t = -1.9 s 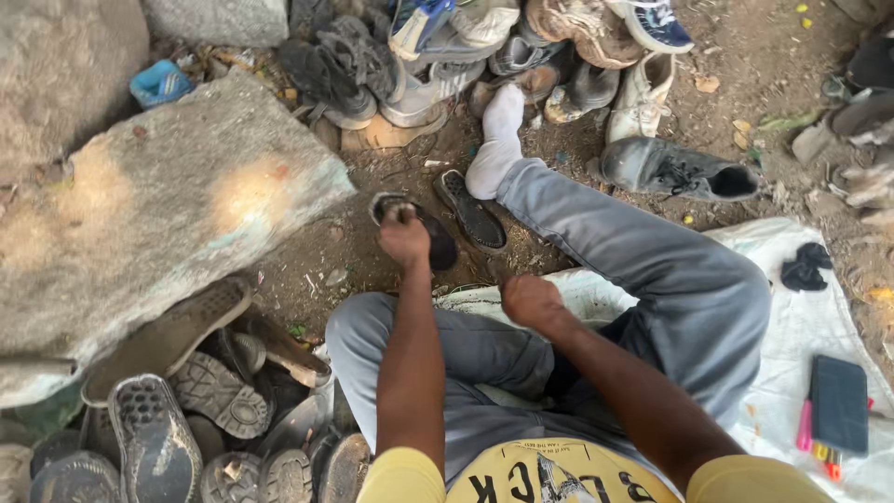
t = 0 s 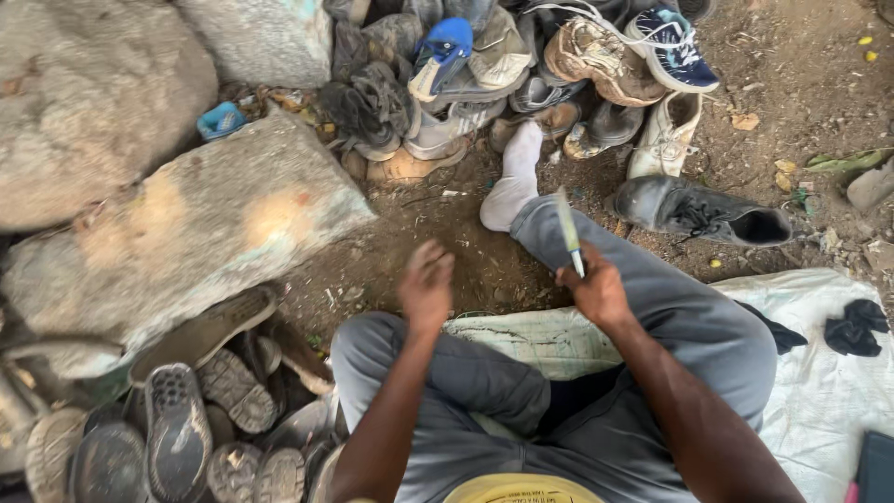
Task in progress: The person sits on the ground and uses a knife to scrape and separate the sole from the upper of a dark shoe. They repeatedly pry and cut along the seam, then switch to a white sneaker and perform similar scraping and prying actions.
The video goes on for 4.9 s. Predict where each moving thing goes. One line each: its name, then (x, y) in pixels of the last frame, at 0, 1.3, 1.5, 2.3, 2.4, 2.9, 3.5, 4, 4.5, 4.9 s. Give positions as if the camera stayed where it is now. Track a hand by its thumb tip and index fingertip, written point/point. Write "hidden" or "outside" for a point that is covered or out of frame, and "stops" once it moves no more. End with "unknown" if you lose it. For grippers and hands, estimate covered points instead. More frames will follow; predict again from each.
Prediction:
white sneaker: (666, 136) (666, 136) (681, 145) (422, 228) (425, 249) (429, 247) (442, 238) (457, 232) (463, 222) (462, 225)
knife with blue handle: (571, 238) (511, 276) (519, 267) (657, 161) (681, 142) (840, 21) (539, 174) (489, 261) (476, 259) (462, 265)
dark grey lace-up shoe: (701, 212) (701, 212) (701, 212) (709, 239) (708, 236) (707, 50) hidden hidden hidden hidden
left hand: (429, 262)/(428, 246) (676, 165)/(685, 136) (672, 137)/(688, 115) (431, 248)/(408, 248) (430, 264)/(408, 261) (428, 266)/(420, 264) (436, 268)/(431, 264) (448, 256)/(450, 256) (455, 265)/(455, 257) (454, 263)/(455, 262)
right hand: (561, 272)/(571, 246) (525, 328)/(523, 300) (533, 327)/(533, 303) (713, 215)/(750, 204) (715, 212)/(745, 203) (792, 17)/(792, 19) (541, 177)/(537, 187) (494, 285)/(494, 265) (495, 279)/(502, 272) (474, 279)/(482, 266)

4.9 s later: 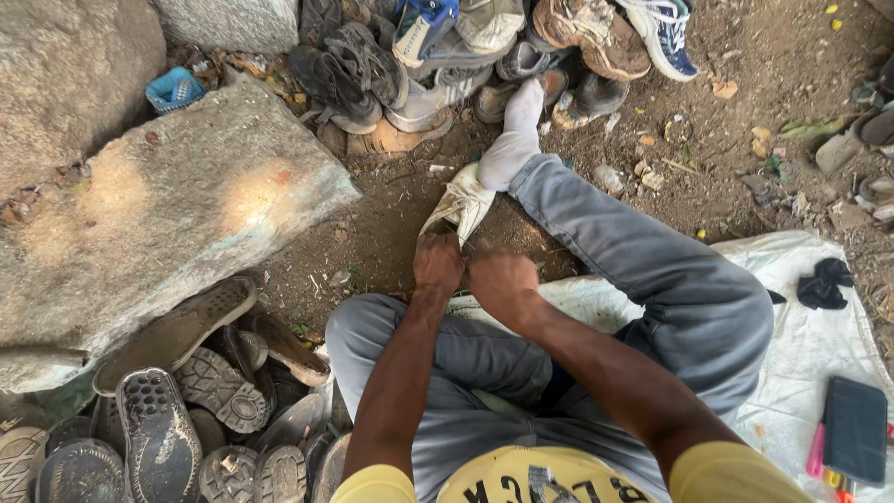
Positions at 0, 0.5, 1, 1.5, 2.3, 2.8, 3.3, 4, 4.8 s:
white sneaker: (460, 208) (461, 209) (465, 213) (464, 211) (469, 211) (476, 214) (498, 217) (531, 222) (450, 225)
knife with blue handle: (468, 251) (483, 259) (481, 259) (479, 260) (475, 258) (473, 288) (508, 305) (511, 309) (514, 313)
left hand: (453, 249)/(454, 247) (451, 248)/(452, 245) (455, 253)/(453, 249) (457, 249)/(454, 244) (464, 247)/(464, 243) (474, 247)/(469, 242) (518, 248)/(514, 244) (543, 226)/(542, 221) (509, 231)/(511, 224)
right hand: (483, 266)/(488, 252) (499, 284)/(499, 251) (499, 292)/(498, 259) (495, 286)/(497, 267) (474, 267)/(475, 268) (468, 300)/(471, 294) (504, 318)/(511, 303) (501, 317)/(502, 304) (528, 345)/(533, 331)

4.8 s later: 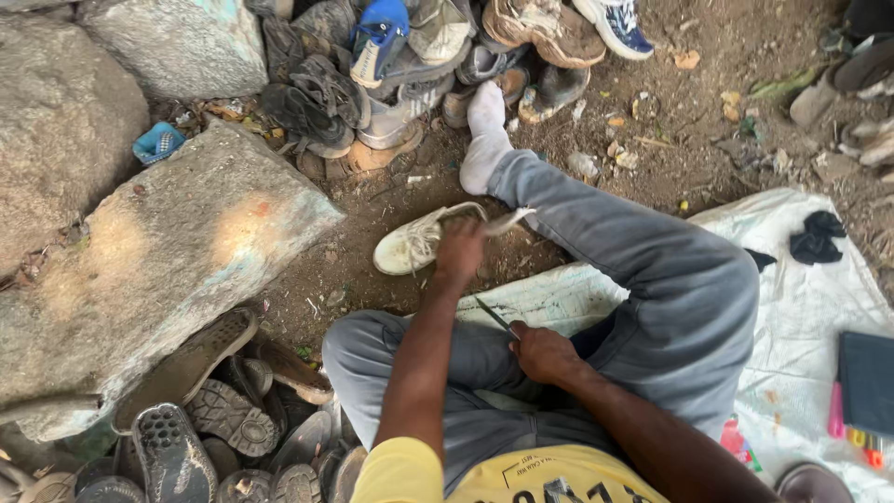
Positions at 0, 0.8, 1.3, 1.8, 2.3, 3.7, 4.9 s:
white sneaker: (423, 240) (411, 244) (411, 243) (422, 243) (427, 231) (433, 224) (453, 198)
knife with blue handle: (497, 317) (484, 237) (480, 249) (478, 240) (471, 235) (447, 259) (489, 274)
left hand: (481, 238)/(482, 231) (466, 213)/(459, 209) (466, 213)/(461, 206) (464, 196)/(459, 194) (453, 226)/(439, 209) (444, 217)/(437, 211) (484, 224)/(431, 194)
right hand: (515, 347)/(519, 332) (486, 250)/(492, 238) (479, 265)/(481, 260) (478, 251)/(482, 244) (472, 248)/(476, 235) (449, 272)/(450, 261) (490, 294)/(498, 290)

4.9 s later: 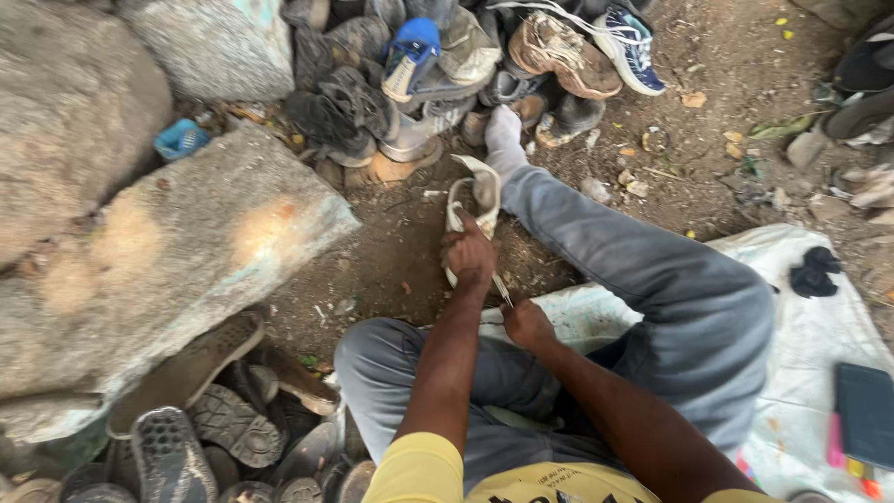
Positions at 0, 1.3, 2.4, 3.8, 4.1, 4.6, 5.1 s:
white sneaker: (472, 212) (471, 226) (469, 238) (457, 246) (459, 242) (459, 247) (465, 251)
knife with blue handle: (501, 289) (505, 304) (487, 338) hidden (506, 231) (512, 243) (517, 246)
left hand: (501, 239)/(452, 208) (490, 232)/(449, 223) (462, 244)/(452, 242) (446, 244)/(441, 241) (445, 245)/(440, 244) (443, 246)/(438, 246) (440, 246)/(434, 249)
right hand: (502, 309)/(509, 306) (501, 313)/(505, 302) (499, 357)/(497, 341) (479, 254)/(487, 255) (498, 269)/(503, 258) (502, 278)/(505, 274) (503, 273)/(499, 257)

